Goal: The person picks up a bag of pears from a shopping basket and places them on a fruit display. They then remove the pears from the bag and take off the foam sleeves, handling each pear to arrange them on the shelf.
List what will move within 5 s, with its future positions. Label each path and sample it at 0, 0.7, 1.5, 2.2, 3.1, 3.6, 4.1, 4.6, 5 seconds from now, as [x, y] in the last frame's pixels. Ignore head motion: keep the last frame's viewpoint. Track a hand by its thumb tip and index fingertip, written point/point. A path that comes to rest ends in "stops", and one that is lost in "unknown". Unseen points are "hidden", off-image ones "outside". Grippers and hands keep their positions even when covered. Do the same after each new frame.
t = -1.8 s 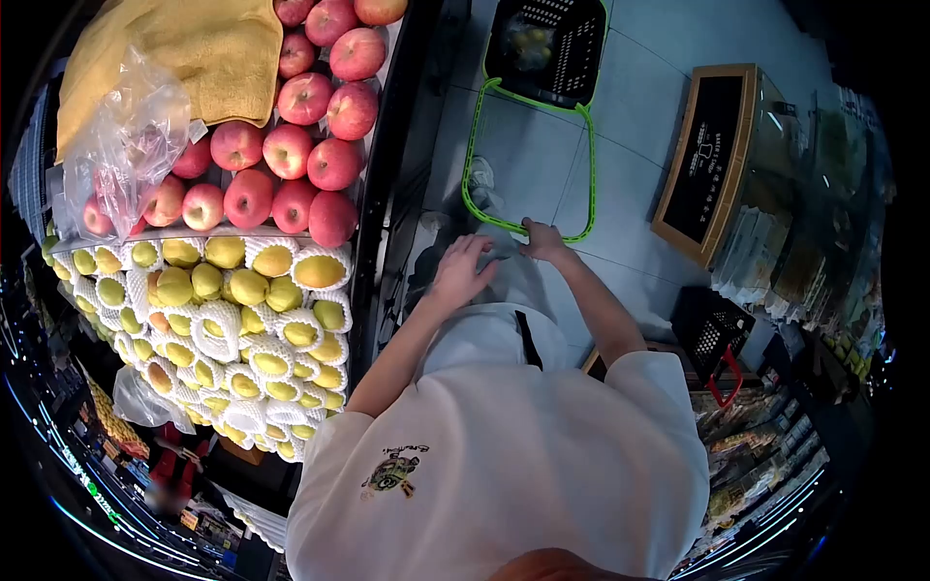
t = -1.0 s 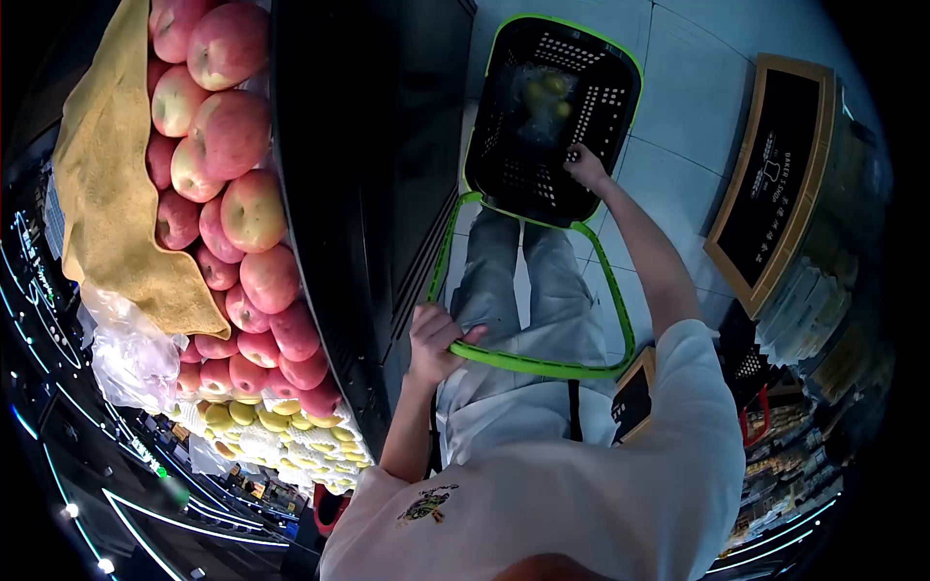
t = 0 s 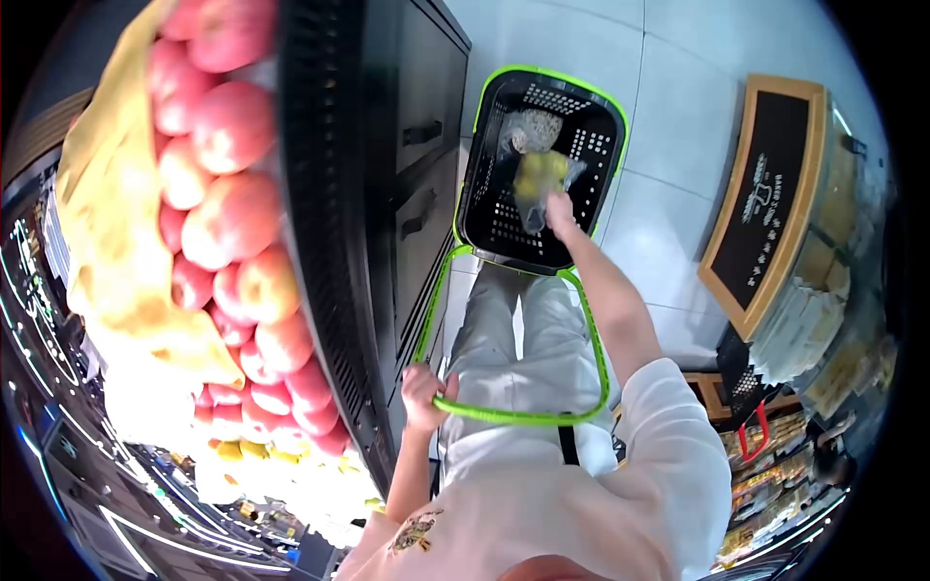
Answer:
black shopping basket with green handle: [541, 167] [543, 134] [571, 228] [535, 163] stops
clear plastic bag of pears: [541, 182] outside [351, 579] [273, 496] [269, 503] [254, 510] [232, 507] [245, 519] [243, 526]
left hand: [454, 375]/[440, 393] [489, 408]/[484, 395] [428, 474]/[415, 466] [347, 493]/[344, 485] [321, 482]/[295, 480] [321, 472]/[282, 477] [288, 465]/[254, 474] [297, 493]/[253, 483] [280, 509]/[256, 511]
right hand: [549, 183]/[544, 192] [569, 520]/[550, 525] outside [233, 510]/[237, 507] [236, 460]/[237, 439] [263, 454]/[253, 442] [237, 459]/[230, 451] [278, 449]/[267, 443] [295, 454]/[259, 434]

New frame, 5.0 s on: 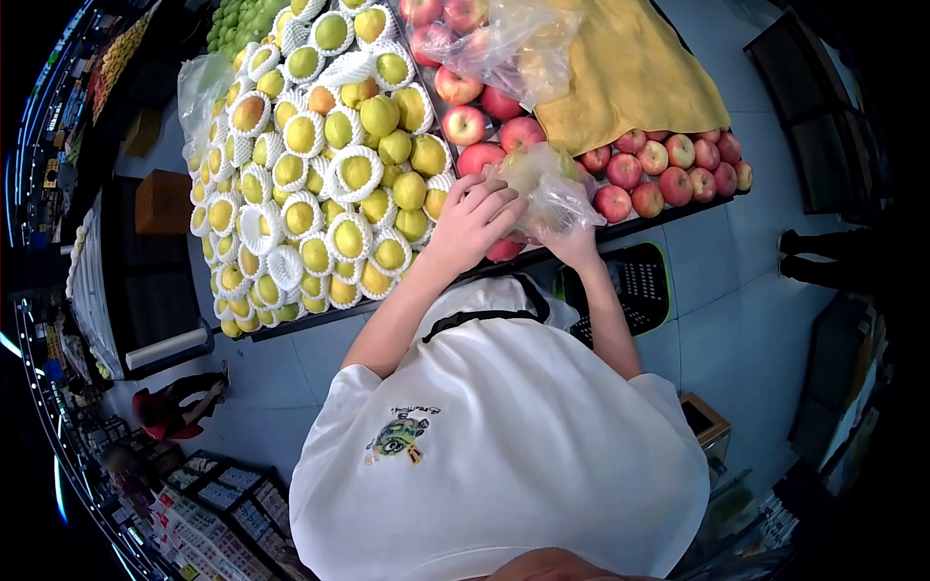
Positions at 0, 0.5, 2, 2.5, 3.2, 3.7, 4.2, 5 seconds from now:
clear plastic bag of pears: [543, 190] [542, 193] [523, 181] [493, 216] [519, 203] [518, 199] [493, 207] [493, 207]
yellow pear with orange blush: hidden hidden [519, 232] [392, 273] [366, 276] [364, 275] [354, 281] [326, 299]
left hand: [505, 224]/[523, 199] [533, 247]/[523, 215] [518, 272]/[520, 192] [358, 270]/[397, 245] [353, 281]/[370, 242] [349, 276]/[373, 243] [340, 285]/[365, 247] [331, 323]/[315, 260]
right hand: [532, 224]/[552, 188] [570, 217]/[592, 168] [542, 199]/[546, 179] [547, 243]/[566, 218] [580, 191]/[592, 169] [555, 200]/[561, 185] [541, 242]/[579, 226] [322, 323]/[329, 269]

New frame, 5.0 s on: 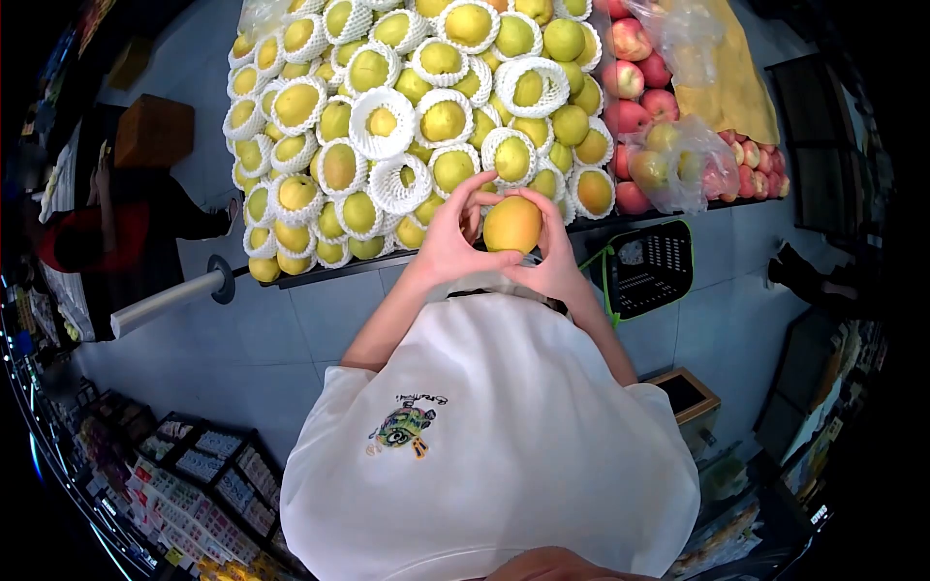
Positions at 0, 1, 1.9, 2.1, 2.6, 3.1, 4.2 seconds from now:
yellow pear with orange blush: [511, 227] [561, 173] [505, 200] [494, 185] [406, 190] [450, 212] [464, 213]
white foam net sleeve: [530, 87] [514, 122] [475, 187] [467, 184] [415, 186] [450, 195] [463, 209]
left hand: [511, 259]/[492, 174] [469, 125]/[497, 103] [439, 180]/[458, 142] [441, 185]/[448, 128] [348, 184]/[413, 134] [376, 188]/[417, 155] [452, 178]/[459, 164]
right hand: [499, 258]/[528, 188] [575, 187]/[547, 143] [487, 224]/[508, 175] [476, 213]/[502, 163] [437, 227]/[442, 181] [472, 195]/[451, 169] [455, 234]/[471, 171]

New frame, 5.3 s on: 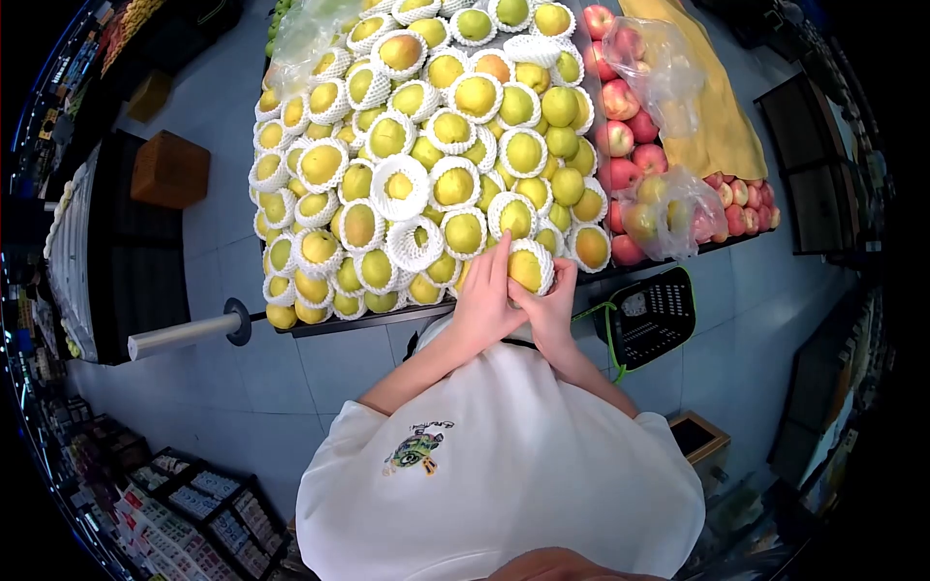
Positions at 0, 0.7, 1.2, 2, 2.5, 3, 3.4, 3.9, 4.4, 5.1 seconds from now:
yellow pear with orange blush: [525, 270] [504, 167] stops
yellow-green pear: hidden hidden hidden hidden hidden hidden [751, 268] [686, 259] [649, 232] [658, 261]
white foam net sleeve: [530, 267] [504, 167] stops
white foam net sleeve: [400, 186] [400, 186] [400, 186] [502, 275] [567, 275] [611, 291] [628, 286] [606, 232] [570, 245] [566, 239]
left hand: [531, 300]/[505, 233] [515, 201]/[475, 142] [488, 205]/[469, 184] [505, 257]/[505, 245] [576, 260]/[579, 251] [621, 275]/[623, 266] [645, 266]/[649, 257] [608, 225]/[593, 190] [544, 212]/[567, 210] [536, 209]/[567, 204]
right hand: [508, 281]/[541, 259] [515, 160]/[519, 144] [513, 170]/[520, 162] [663, 208]/[662, 199] [646, 178]/[653, 172] [679, 202]/[678, 185] [773, 266]/[739, 235] [689, 282]/[683, 225] [665, 229]/[639, 215] [631, 276]/[675, 218]

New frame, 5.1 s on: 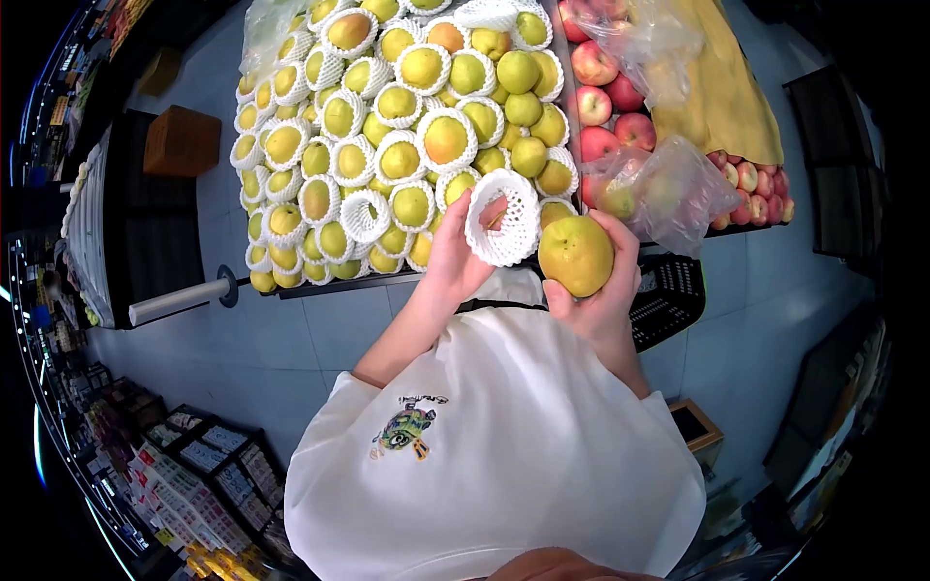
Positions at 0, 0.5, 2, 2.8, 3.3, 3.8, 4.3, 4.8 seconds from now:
yellow-green pear: [575, 254] [520, 225] [424, 250] [454, 265] [383, 182] [266, 132] [308, 102] [306, 103]
white foam net sleeve: [503, 218] [494, 226] [421, 247] [459, 260] [381, 172] [267, 129] [310, 100] [309, 101]
left hand: [459, 187]/[502, 180] [462, 221]/[482, 194] [418, 272]/[396, 228] [462, 291]/[436, 231] [400, 198]/[345, 157] [284, 140]/[244, 117] [313, 126]/[302, 85] [315, 125]/[307, 82]
right hand: [541, 268]/[602, 204] [500, 243]/[537, 192] [417, 250]/[429, 223] [449, 265]/[477, 251] [469, 237]/[487, 203] [469, 229]/[485, 192] [462, 233]/[469, 206] [463, 241]/[469, 216]

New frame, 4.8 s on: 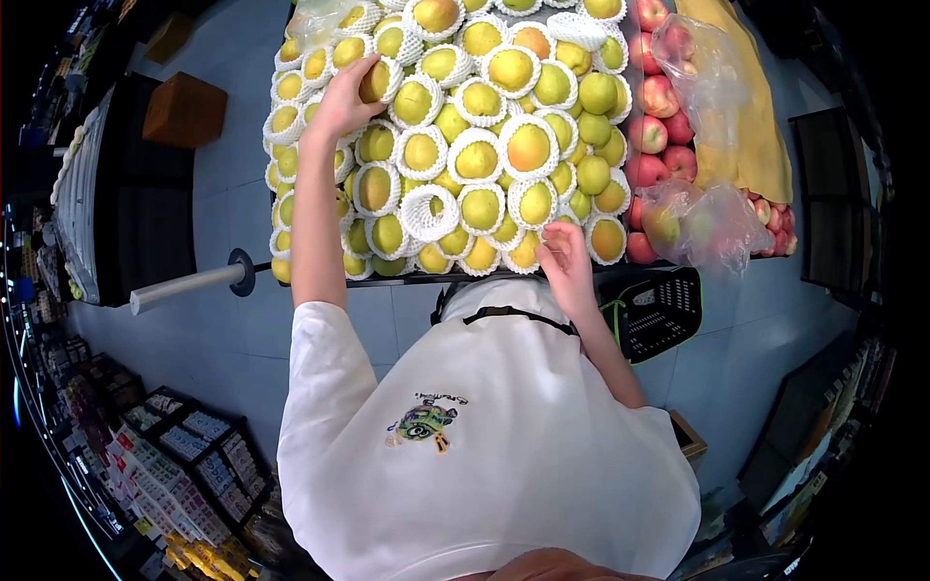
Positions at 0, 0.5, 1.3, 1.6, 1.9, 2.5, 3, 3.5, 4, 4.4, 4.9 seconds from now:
yellow-green pear: [373, 80] [374, 80] [437, 14] stops
orange-yellow pear: hidden hidden hidden hidden hidden hidden [740, 262] [732, 309] [645, 265] [593, 262] [526, 286]
white foam net sleeve: [378, 78] [378, 79] [437, 14] stops
white foam net sleeve: [429, 212] [429, 212] [436, 213] [449, 241] [576, 271] [643, 271] [643, 265] [644, 279] [603, 251] [585, 219] [496, 259]
left hand: [383, 106]/[380, 57] [383, 106]/[376, 56] [429, 217]/[421, 188] [430, 220]/[433, 207] [568, 247]/[581, 239] [646, 256]/[652, 243] [644, 252]/[647, 228] [646, 259]/[650, 251] [586, 237]/[582, 208] [502, 235]/[540, 217] [448, 223]/[510, 216]
right hand: [538, 251]/[546, 228] [550, 256]/[558, 236] [564, 252]/[570, 235] [601, 257]/[606, 239] [759, 269]/[767, 267] [662, 229]/[662, 205] [728, 277]/[744, 238] [735, 345]/[738, 274] [668, 271]/[650, 229] [618, 260]/[591, 226] [547, 297]/[505, 254]

